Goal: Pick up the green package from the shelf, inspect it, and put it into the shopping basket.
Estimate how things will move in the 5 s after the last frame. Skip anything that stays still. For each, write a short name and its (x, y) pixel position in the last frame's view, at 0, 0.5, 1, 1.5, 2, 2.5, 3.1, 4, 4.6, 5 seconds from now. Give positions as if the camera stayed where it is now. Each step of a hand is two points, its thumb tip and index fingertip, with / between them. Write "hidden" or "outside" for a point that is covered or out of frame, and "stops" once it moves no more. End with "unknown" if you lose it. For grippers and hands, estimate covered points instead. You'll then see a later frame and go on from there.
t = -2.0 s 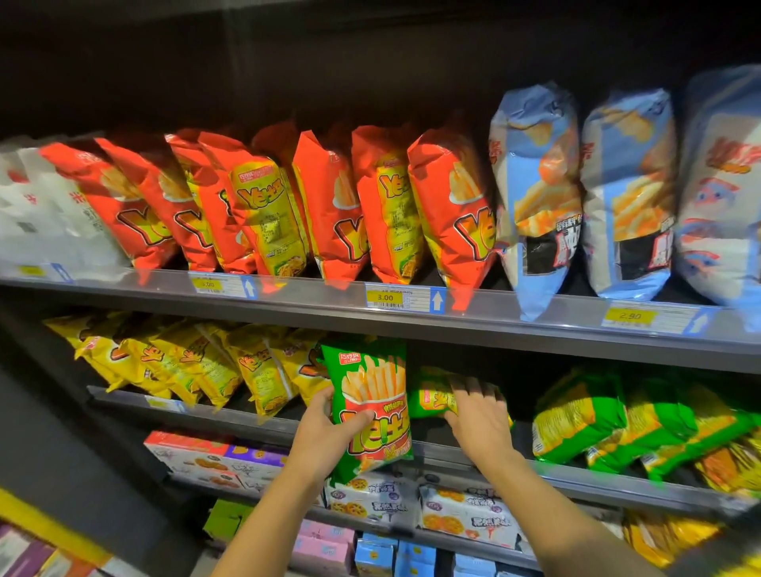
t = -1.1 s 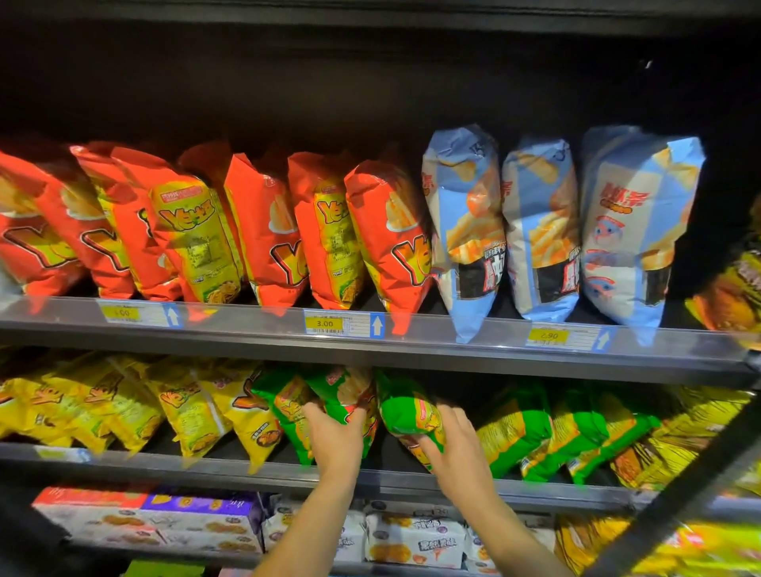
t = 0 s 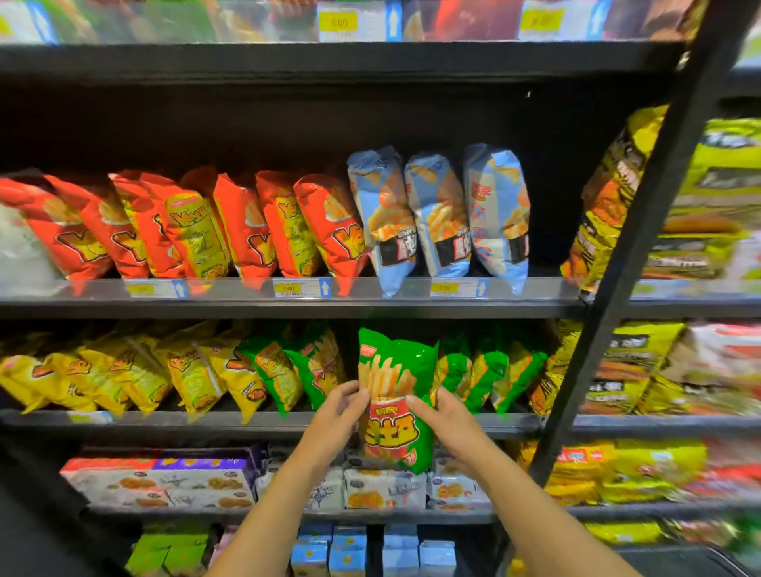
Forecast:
green fries snack bag: (396, 400) (401, 446) (432, 445) (436, 450) (411, 451) (442, 456) (446, 451) (418, 441) (428, 449) (378, 411)
left hand: (367, 389)/(365, 382) (398, 438)/(386, 422) (375, 415)/(381, 418) (408, 435)/(395, 420) (389, 447)/(400, 441) (433, 498)/(411, 434) (418, 418)/(409, 421) (447, 445)/(409, 414) (428, 460)/(409, 434) (386, 424)/(366, 411)
right hand: (403, 398)/(404, 389) (436, 425)/(431, 408) (451, 449)/(438, 431) (449, 451)/(444, 429) (491, 406)/(465, 409) (463, 497)/(459, 431) (463, 436)/(449, 429) (449, 439)/(442, 411) (448, 444)/(445, 422) (436, 413)/(456, 388)

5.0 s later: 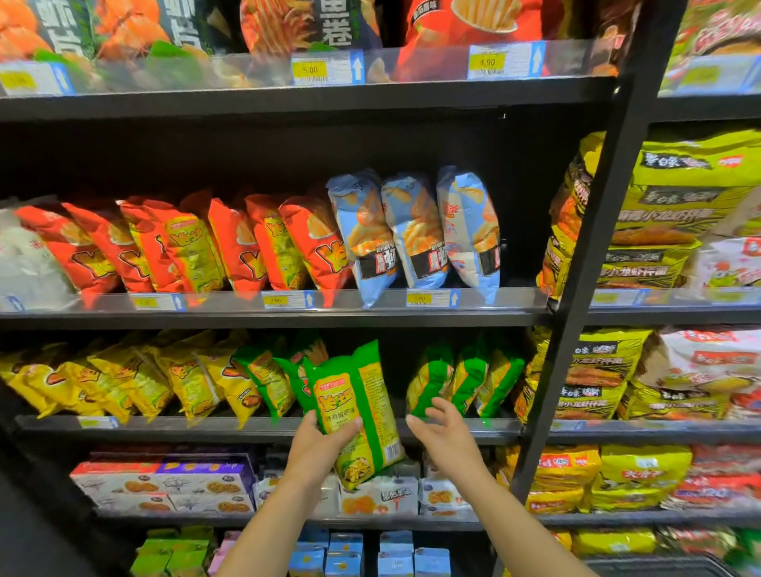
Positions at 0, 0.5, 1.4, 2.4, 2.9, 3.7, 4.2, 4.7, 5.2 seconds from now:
green fries snack bag: (354, 412) (356, 375) (352, 371) (346, 372) stops
green fries snack bag: (429, 381) (413, 365) (402, 359) (415, 466) (423, 505) (435, 517) (404, 493) (434, 496) (424, 507)
left hand: (362, 424)/(345, 412) (368, 377)/(343, 379) (367, 379)/(339, 382) (404, 435)/(381, 406) (414, 468)/(406, 445) (422, 457)/(411, 432) (375, 439)/(404, 438) (412, 452)/(397, 421) (434, 458)/(409, 419)
right hand: (408, 413)/(431, 391) (414, 367)/(453, 354) (426, 363)/(435, 370) (448, 420)/(451, 396) (438, 444)/(443, 425) (450, 448)/(437, 435) (468, 432)/(438, 434) (435, 462)/(436, 433) (446, 453)/(439, 423)

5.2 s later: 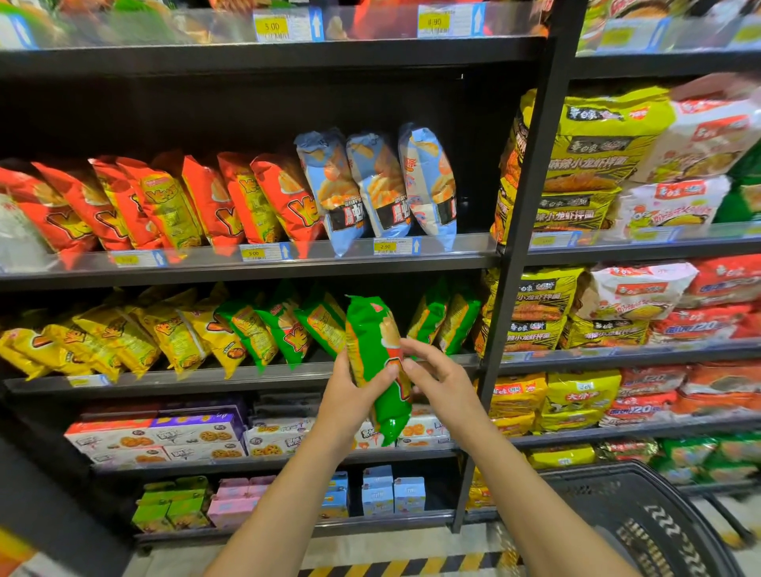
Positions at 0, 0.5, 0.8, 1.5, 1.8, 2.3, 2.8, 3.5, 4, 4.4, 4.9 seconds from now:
green fries snack bag: (378, 368) (390, 376) (397, 369) (384, 364) (360, 340) (364, 313) (360, 309) stops
green fries snack bag: (428, 316) (428, 316) (428, 316) (428, 316) (428, 316) (425, 312) (424, 316) (423, 314) (408, 347) (404, 393) (394, 377)
left hand: (395, 365)/(376, 341) (383, 378)/(381, 363) (394, 404)/(384, 365) (384, 376)/(370, 357) (369, 349)/(343, 337) (377, 323)/(347, 321) (373, 319)/(351, 323) (370, 318)/(339, 320) (381, 340)/(358, 327) (390, 397)/(388, 376) (383, 381)/(376, 366)
right hand: (406, 363)/(400, 340) (413, 380)/(406, 365) (411, 400)/(420, 361) (410, 376)/(422, 349) (423, 346)/(450, 325) (419, 312)/(450, 299) (418, 312)/(437, 315) (425, 302)/(439, 302) (417, 340)/(425, 332) (422, 368)/(419, 361) (405, 369)/(403, 360)

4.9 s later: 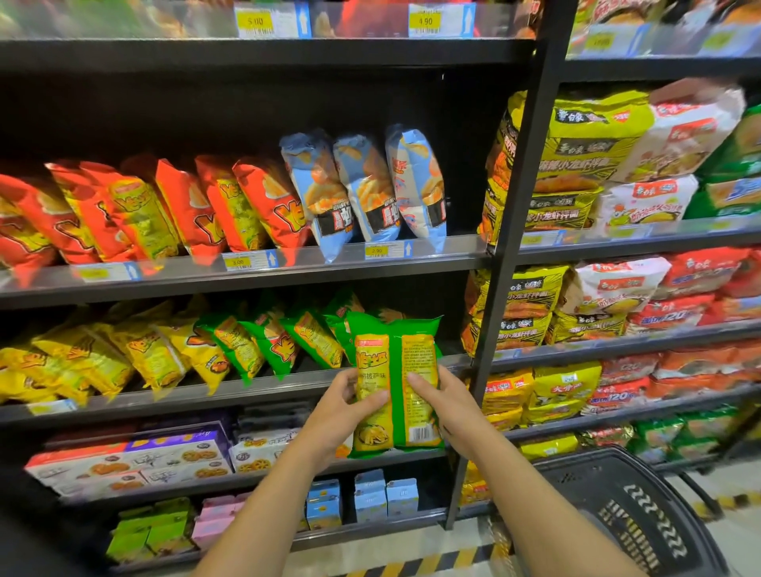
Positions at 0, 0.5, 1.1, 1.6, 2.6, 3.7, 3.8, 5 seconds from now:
green fries snack bag: (396, 385) (422, 378) (369, 386) (408, 382) (411, 381) (429, 377) (426, 386) (405, 369)
left hand: (387, 391)/(376, 374) (358, 363)/(366, 362) (352, 379)/(375, 379) (409, 401)/(390, 371) (395, 357)/(408, 367) (396, 375)/(398, 371) (403, 374)/(406, 370) (402, 396)/(390, 366)
right hand: (408, 377)/(404, 367) (440, 372)/(421, 372) (435, 344)/(406, 362) (417, 398)/(418, 366) (421, 354)/(410, 363) (435, 368)/(427, 366) (425, 375)/(430, 365) (417, 392)/(423, 357)

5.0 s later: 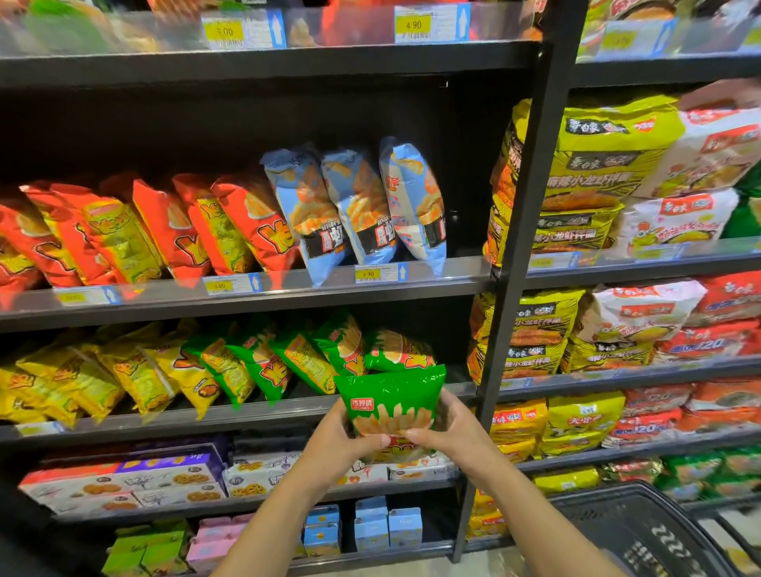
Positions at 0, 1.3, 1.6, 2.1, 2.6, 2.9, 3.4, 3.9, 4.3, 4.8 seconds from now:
green fries snack bag: (391, 410) (346, 350) (363, 348) (391, 341) (392, 338) (389, 337) (385, 344) (404, 345) stops
green fries snack bag: (398, 351) (398, 334) (415, 329) (453, 341) (454, 334) (452, 335) (450, 341) (476, 382) (483, 404) (477, 406)
left hand: (388, 440)/(377, 405) (350, 352)/(332, 343) (370, 347)/(348, 344) (404, 336)/(375, 339) (402, 341)/(369, 348) (400, 343)/(373, 350) (396, 350)/(365, 362) (448, 388)/(444, 381) (460, 418)/(443, 402) (453, 441)/(440, 410)
right hand: (405, 437)/(415, 395) (402, 360)/(406, 344) (423, 357)/(427, 323) (451, 355)/(453, 326) (453, 347)/(460, 319) (451, 350)/(456, 321) (449, 351)/(454, 325) (474, 377)/(470, 366) (478, 402)/(480, 380) (480, 430)/(479, 378)

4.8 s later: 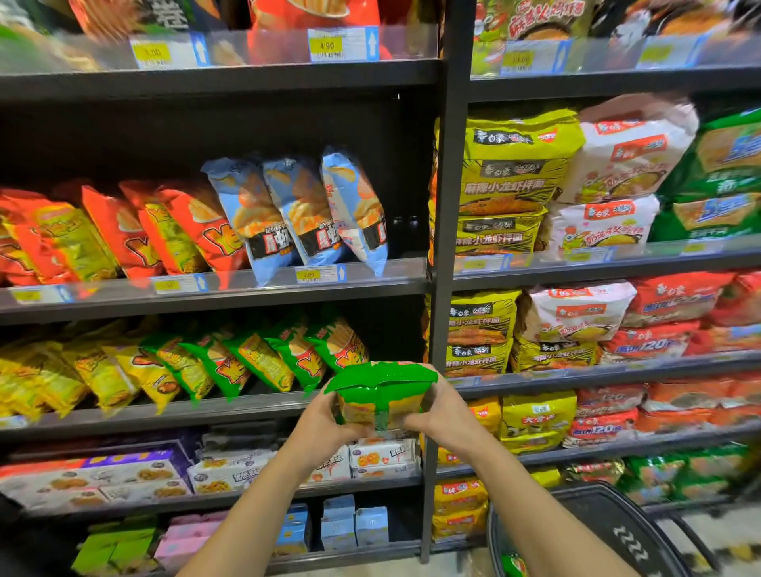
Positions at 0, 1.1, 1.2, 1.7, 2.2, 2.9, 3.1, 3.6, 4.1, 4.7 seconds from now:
green fries snack bag: (380, 396) (392, 387) (383, 391) (389, 389) (402, 382) (404, 380) (413, 378) (389, 386) (387, 395) (378, 379)
left hand: (373, 432)/(364, 403) (373, 383)/(376, 374) (361, 383)/(370, 378) (380, 414)/(370, 383) (390, 399)/(376, 366) (385, 353)/(393, 361) (386, 356)/(372, 353) (408, 378)/(393, 359) (384, 385)/(377, 371) (380, 386)/(369, 368)
right hand: (394, 420)/(397, 372) (420, 366)/(414, 368) (431, 360)/(418, 368) (405, 417)/(407, 377) (415, 406)/(419, 368) (418, 359)/(408, 369) (418, 364)/(421, 360) (406, 393)/(404, 360) (407, 392)/(410, 371) (395, 380)/(402, 355)

